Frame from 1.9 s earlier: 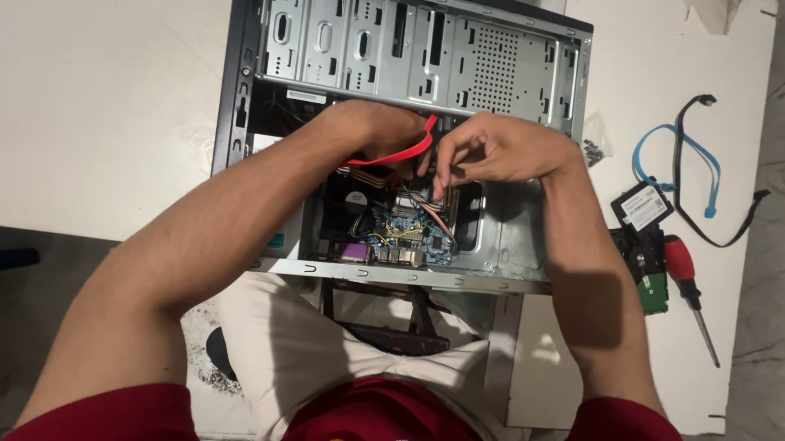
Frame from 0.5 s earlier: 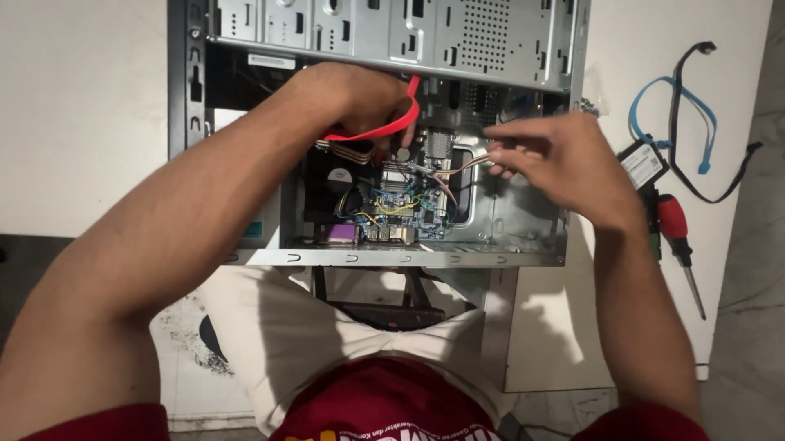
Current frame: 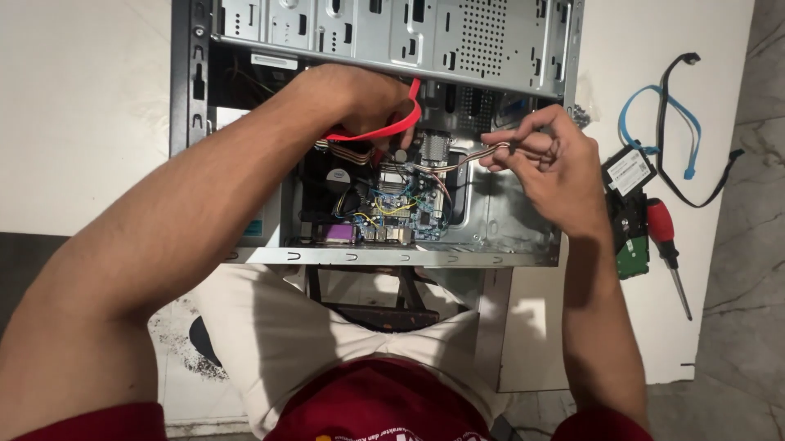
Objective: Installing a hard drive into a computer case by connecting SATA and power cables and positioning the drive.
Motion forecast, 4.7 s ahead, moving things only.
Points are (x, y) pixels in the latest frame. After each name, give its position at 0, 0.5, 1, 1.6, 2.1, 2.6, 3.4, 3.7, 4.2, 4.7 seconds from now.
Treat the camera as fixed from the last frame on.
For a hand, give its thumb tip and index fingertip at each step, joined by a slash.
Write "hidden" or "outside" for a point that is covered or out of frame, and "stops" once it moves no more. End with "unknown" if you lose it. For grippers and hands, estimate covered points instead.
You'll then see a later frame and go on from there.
red SATA data cable: (392, 130) (394, 130) (393, 130) (398, 147) (404, 165) (408, 166) stops
multicolored striped wire bundle: (454, 167) (452, 168) (453, 167) (449, 185) (434, 179) stops
left hand: (381, 143)/(399, 154) (379, 134)/(397, 153) (377, 134)/(398, 152) (381, 164)/(395, 172) (378, 152)/(399, 170) (379, 151)/(400, 162) (378, 148)/(404, 161) (376, 149)/(397, 167) (376, 149)/(404, 158) (377, 149)/(402, 160)
right hand: (504, 151)/(512, 141) (502, 149)/(518, 139) (498, 151)/(515, 139) (469, 161)/(462, 150) (455, 149)/(451, 143) (453, 149)/(447, 147) (452, 154)/(449, 152) (452, 154)/(445, 152) (453, 155)/(454, 161) (453, 157)/(450, 156)

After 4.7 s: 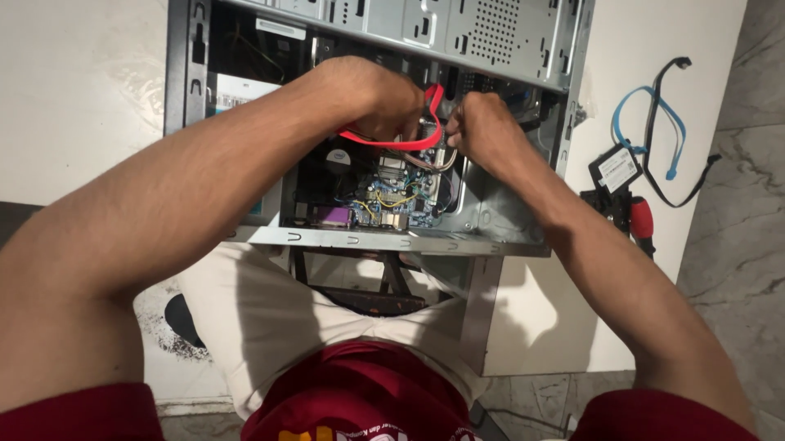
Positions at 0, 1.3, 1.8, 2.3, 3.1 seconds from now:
red SATA data cable: (413, 146) (414, 110) (402, 237) (378, 128) (385, 121)
left hand: (380, 131)/(403, 143) (410, 106)/(427, 134) (454, 127)/(456, 139) outside (501, 15)/outside
right hand: (454, 143)/(451, 142) (452, 119)/(441, 129) (434, 127)/(439, 129) (430, 104)/(457, 146) (524, 25)/(519, 23)

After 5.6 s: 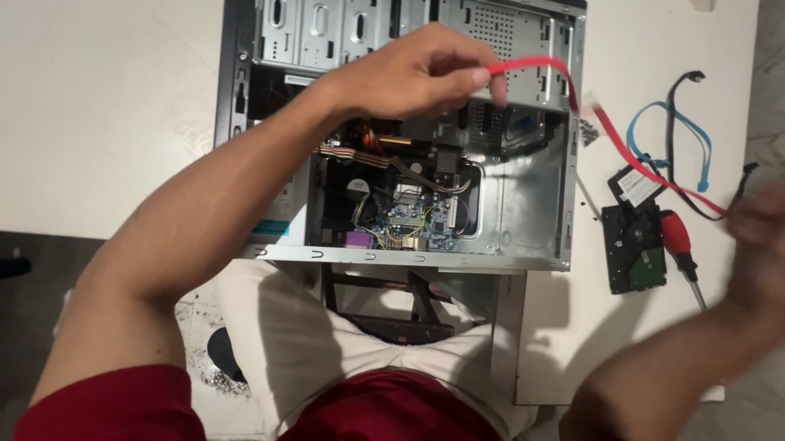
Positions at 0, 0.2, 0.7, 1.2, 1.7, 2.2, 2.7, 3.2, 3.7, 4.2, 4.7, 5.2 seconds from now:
red SATA data cable: (601, 116) (578, 107) outside outside outside (556, 13) (511, 91) (472, 194) (481, 224) (468, 97) (505, 125) (502, 123)
left hand: (486, 81)/(495, 105) outside/(464, 42) outside (476, 1)/(459, 5) (493, 43)/(524, 11) outside outside/(443, 32) (442, 125)/(429, 144) (414, 165)/(420, 171) (492, 48)/(489, 42) (399, 180)/(401, 162) (387, 165)/(402, 161)
right hand: (699, 205)/(741, 166) (649, 109)/(638, 100) (474, 45)/(463, 22) (452, 75)/(457, 37) (496, 56)/(500, 55) (499, 61)/(503, 27) (746, 68)/(709, 62) (534, 65)/(504, 100) (454, 154)/(458, 173) (473, 100)/(462, 139) (569, 46)/(538, 95) (552, 39)/(527, 92)

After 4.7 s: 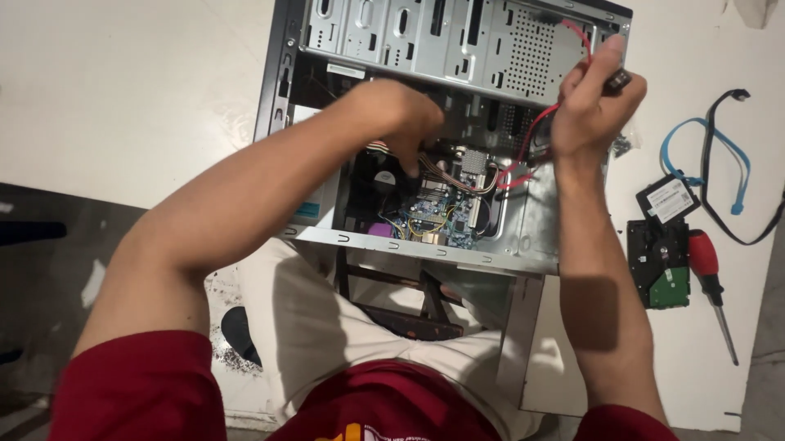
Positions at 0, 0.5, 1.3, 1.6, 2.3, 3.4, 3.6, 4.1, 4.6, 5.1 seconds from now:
left hand: (423, 173)/(426, 156) (412, 158)/(427, 155) (421, 164)/(426, 169) (421, 155)/(434, 161) (418, 133)/(452, 143) (407, 138)/(427, 130) (409, 141)/(420, 135) (405, 130)/(410, 130) (405, 121)/(420, 114) (400, 126)/(424, 117)
right hand: (606, 49)/(570, 98) (589, 42)/(558, 94) (573, 43)/(546, 89) (575, 41)/(547, 92) (572, 40)/(548, 92) stops

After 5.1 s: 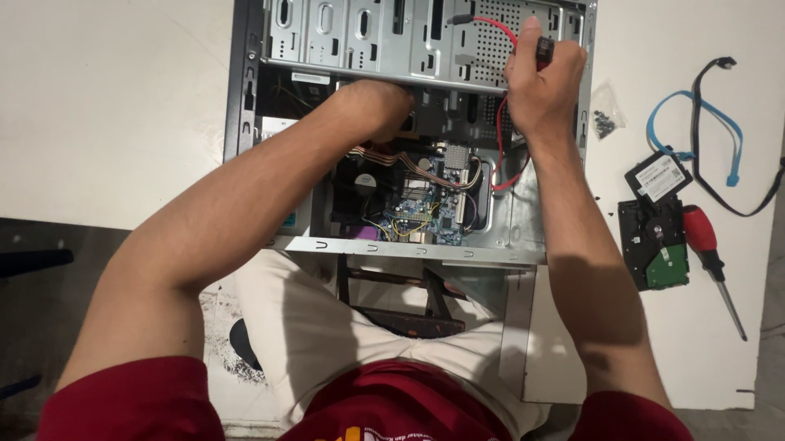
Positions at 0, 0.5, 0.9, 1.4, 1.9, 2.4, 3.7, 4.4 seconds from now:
left hand: (375, 126)/(400, 115) (381, 138)/(391, 130) (385, 139)/(391, 132) (378, 137)/(383, 132) (380, 132)/(391, 127) (379, 130)/(397, 125) (387, 133)/(397, 134) (382, 131)/(385, 136)

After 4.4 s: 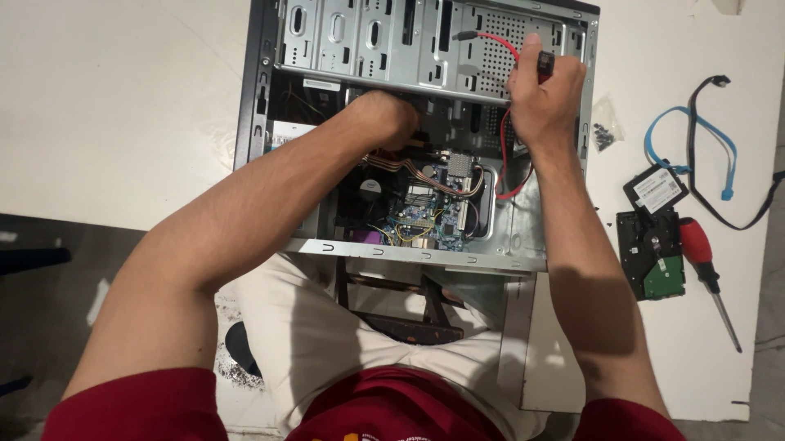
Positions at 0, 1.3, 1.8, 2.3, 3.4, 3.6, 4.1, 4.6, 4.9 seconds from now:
red SATA data cable: (503, 130) (507, 131) (505, 129) (601, 182) (631, 243) stops
left hand: (389, 139)/(391, 143) (394, 143)/(399, 154) (389, 134)/(395, 149) (384, 134)/(405, 150) (406, 154)/(395, 157) (376, 144)/(385, 152) (394, 170)/(387, 134) (396, 192)/(390, 155) (397, 196)/(392, 161)
right hand: (528, 43)/(514, 94) (528, 43)/(516, 96) (528, 44)/(518, 96) (700, 93)/(678, 95) (416, 157)/(414, 139) (419, 132)/(409, 125) (430, 157)/(423, 155) (425, 125)/(430, 142) (425, 127)/(422, 139)

